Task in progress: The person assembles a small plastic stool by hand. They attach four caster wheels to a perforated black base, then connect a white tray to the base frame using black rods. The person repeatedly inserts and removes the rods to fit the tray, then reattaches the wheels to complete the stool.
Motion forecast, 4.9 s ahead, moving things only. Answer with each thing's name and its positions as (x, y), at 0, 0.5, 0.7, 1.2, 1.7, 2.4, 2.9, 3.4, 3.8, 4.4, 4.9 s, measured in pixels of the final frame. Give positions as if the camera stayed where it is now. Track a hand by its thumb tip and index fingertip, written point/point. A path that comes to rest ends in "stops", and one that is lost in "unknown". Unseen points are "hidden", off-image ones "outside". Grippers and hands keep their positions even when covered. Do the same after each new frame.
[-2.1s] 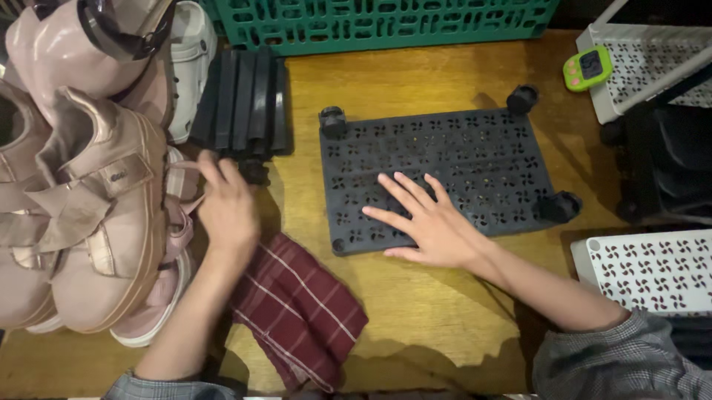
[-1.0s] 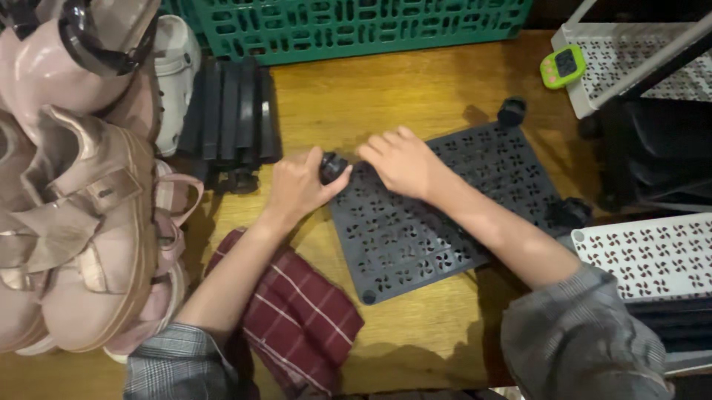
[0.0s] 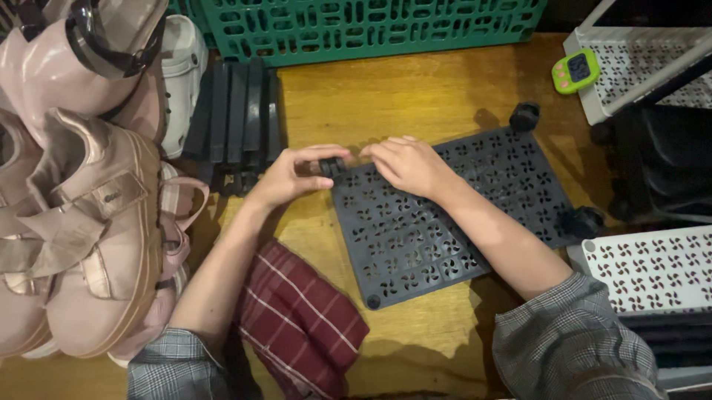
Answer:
black caster wheel: (330, 168) (330, 180) (332, 179) (344, 184) (343, 186) (342, 172) (343, 176) (344, 181) (341, 184) (336, 188) (333, 184)
left hand: (332, 189)/(345, 156) (350, 202)/(351, 166) (333, 205)/(350, 170) (365, 185)/(340, 173) (357, 214)/(346, 172) (358, 175)/(320, 167) (347, 180)/(330, 168) (348, 198)/(342, 168) (362, 171)/(335, 171) (333, 215)/(340, 178) (341, 179)/(327, 173)
right hand: (376, 161)/(367, 153) (375, 165)/(368, 155) (370, 183)/(364, 168) (370, 185)/(364, 177) (380, 136)/(363, 128) (367, 171)/(358, 160) (366, 164)/(359, 152) (366, 167)/(357, 155) (365, 169)/(359, 160) (376, 162)/(367, 154) (363, 181)/(362, 172)

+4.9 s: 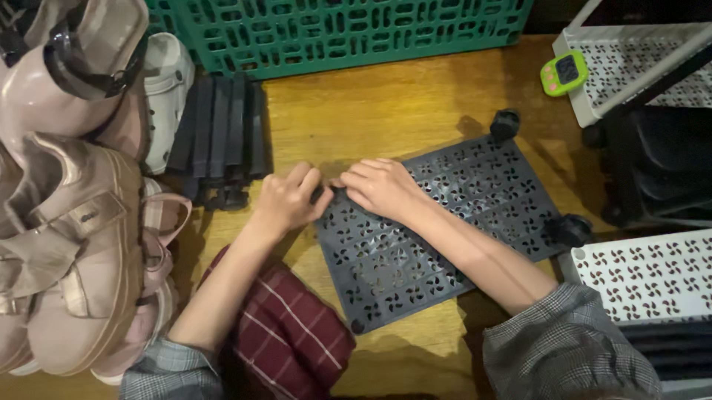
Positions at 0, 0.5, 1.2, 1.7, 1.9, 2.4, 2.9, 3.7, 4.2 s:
black perforated tray: (437, 230) (438, 229) (442, 222) (437, 224) (439, 223) (437, 222) (442, 229) (390, 199) (386, 198)
black caster wheel: (317, 194) (269, 195) (194, 195) hidden hidden hidden (264, 195) stops
black caster wheel: (570, 230) (570, 230) (570, 230) (570, 230) (570, 230) (570, 230) (551, 230) (526, 218) (532, 236)
left hand: (328, 189)/(313, 183) (326, 174)/(310, 181) (214, 195)/(185, 174) (271, 217)/(249, 192) (254, 217)/(239, 180) (265, 206)/(241, 171) (421, 269)/(429, 226) (504, 237)/(536, 221) (516, 243)/(562, 217)
right hand: (349, 190)/(348, 181) (348, 191)/(341, 184) (353, 184)/(341, 179) (351, 186)/(338, 180) (351, 184)/(340, 179) (358, 186)/(341, 173) (532, 225)/(574, 196) (495, 241)/(506, 192) (497, 250)/(503, 190)

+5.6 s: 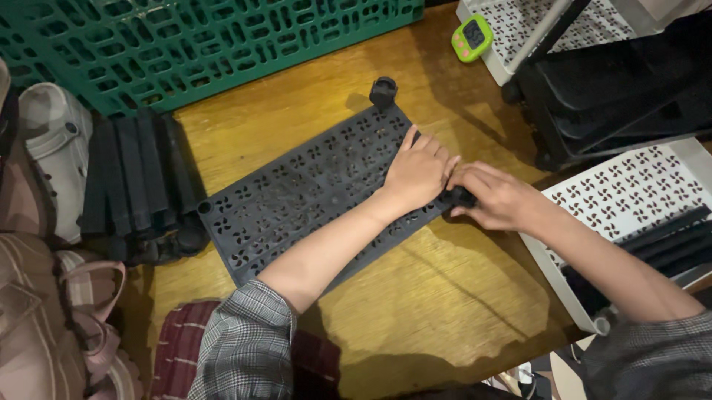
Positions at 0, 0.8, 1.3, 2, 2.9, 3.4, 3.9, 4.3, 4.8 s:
black perforated tray: (325, 200) (325, 197) (329, 202) (345, 223) stops
black caster wheel: (461, 198) (462, 195) (456, 198) (468, 219) (340, 238) (293, 239) hidden hidden hidden
left hand: (455, 162)/(442, 160) (449, 151)/(449, 144) (378, 117)/(368, 111) (416, 141)/(408, 128) (336, 265)/(333, 227) (287, 259)/(275, 229) (94, 250)/(87, 231) (104, 242)/(109, 223) (119, 234)/(137, 199)
right hand: (454, 215)/(455, 187) (454, 198)/(459, 187) (455, 209)/(451, 195) (450, 217)/(463, 214) (345, 253)/(349, 215) (323, 248)/(304, 222) (334, 310)/(301, 314) (333, 305)/(298, 307) (330, 238)/(308, 212)

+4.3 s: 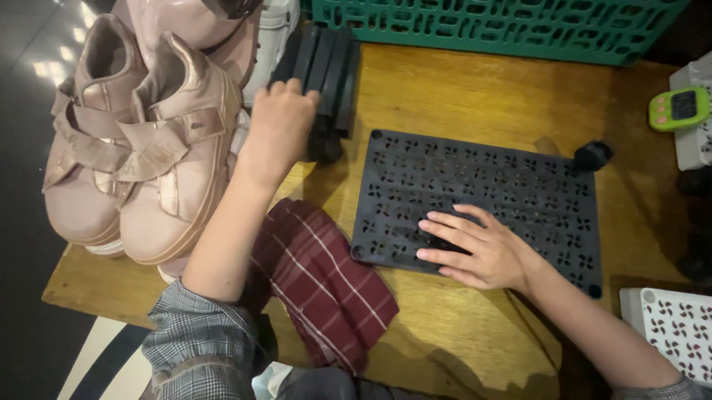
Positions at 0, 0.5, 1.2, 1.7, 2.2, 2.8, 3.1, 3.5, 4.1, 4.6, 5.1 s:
black perforated tray: (478, 210) (478, 210) (473, 220) (454, 232) (455, 238) (454, 238) (452, 237) stops
black caster wheel: (592, 156) (592, 156) (592, 156) (580, 162) (575, 169) (579, 172) (579, 174) (570, 165) (577, 176) stops
left hand: (297, 118)/(307, 106) (318, 117)/(345, 97) (405, 208)/(428, 184) (571, 192)/(615, 168) (586, 185)/(625, 155) (596, 184)/(597, 154) (599, 183)/(586, 157) (571, 190)/(625, 148) (589, 202)/(583, 163) (599, 202)/(581, 159) (586, 189)/(627, 154)
right hand: (440, 270)/(418, 254) (465, 214)/(463, 181) (577, 187)/(646, 169) (560, 202)/(596, 179) (563, 205)/(593, 186) (561, 204)/(591, 190) (556, 206)/(589, 187) (555, 202)/(595, 190) (555, 203)/(583, 203) (552, 203)/(624, 180) (548, 205)/(646, 179)

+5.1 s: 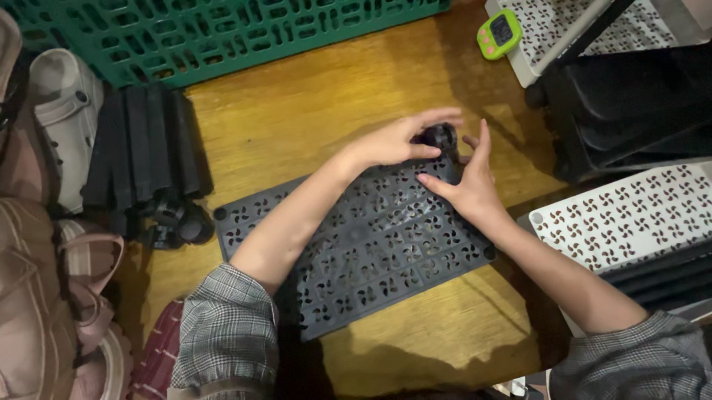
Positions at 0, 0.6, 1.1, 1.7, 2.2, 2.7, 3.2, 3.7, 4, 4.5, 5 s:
black perforated tray: (354, 241) (354, 242) (356, 236) (357, 239) (353, 233) (350, 235) (351, 239) (346, 237) (350, 236) (355, 244) (399, 264)
black caster wheel: (439, 138) (446, 131) (449, 127) (447, 127) (443, 108) (425, 89) (225, 195) (148, 263) (141, 265) (161, 264) hidden
left hand: (439, 157)/(457, 110) (456, 149)/(453, 107) (449, 148)/(454, 109) (449, 147)/(447, 107) (449, 118)/(442, 85) (444, 88)/(434, 75) (239, 197)/(232, 175) (173, 276)/(152, 247) (182, 275)/(150, 249) (226, 287)/(210, 254) (232, 283)/(247, 228)
right hand: (421, 180)/(488, 121) (422, 180)/(470, 133) (421, 179)/(451, 158) (420, 182)/(449, 153) (419, 179)/(448, 157) (420, 181)/(449, 156) (414, 179)/(406, 147) (280, 221)/(277, 163) (311, 213)/(315, 170) (321, 209)/(323, 174) (414, 273)/(410, 203)

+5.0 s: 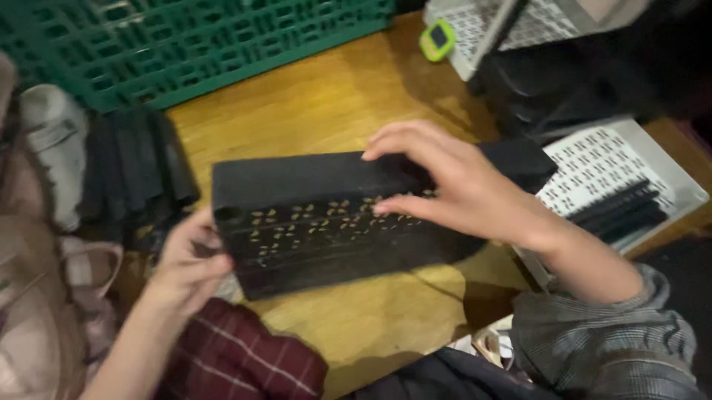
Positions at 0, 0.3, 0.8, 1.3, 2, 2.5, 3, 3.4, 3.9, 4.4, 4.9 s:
black perforated tray: (373, 222) (465, 192) (524, 200) (621, 175) (635, 173) (639, 166) (660, 163) (685, 155) (688, 159) (631, 175) (631, 175)
black rack with white top tray: (578, 72) (578, 72) (578, 72) (578, 72) (578, 72) (578, 72) (578, 72) (578, 72) (603, 39) (467, 56) (415, 83)
white perforated tray holding black rods: (606, 189) (606, 189) (606, 189) (606, 189) (606, 189) (606, 189) (541, 181) (569, 173) (569, 173) (556, 159) (556, 159)
left hand: (229, 259)/(238, 216) (277, 205)/(289, 169) (491, 243)/(498, 197) (559, 241)/(574, 227) (548, 232)/(561, 225) (527, 155)/(540, 119) (474, 158)/(475, 124) (460, 144)/(460, 119) (565, 107)/(551, 114) (408, 141)/(405, 146) (326, 200)/(324, 185)
right hand: (383, 219)/(373, 161) (614, 189)/(643, 150) (699, 175)/outside outside (692, 220)/outside (672, 212)/outside (538, 209)/(556, 199) (569, 196)/(591, 187) (574, 193)/(593, 186) (554, 174)/(591, 144) (363, 187)/(352, 128)

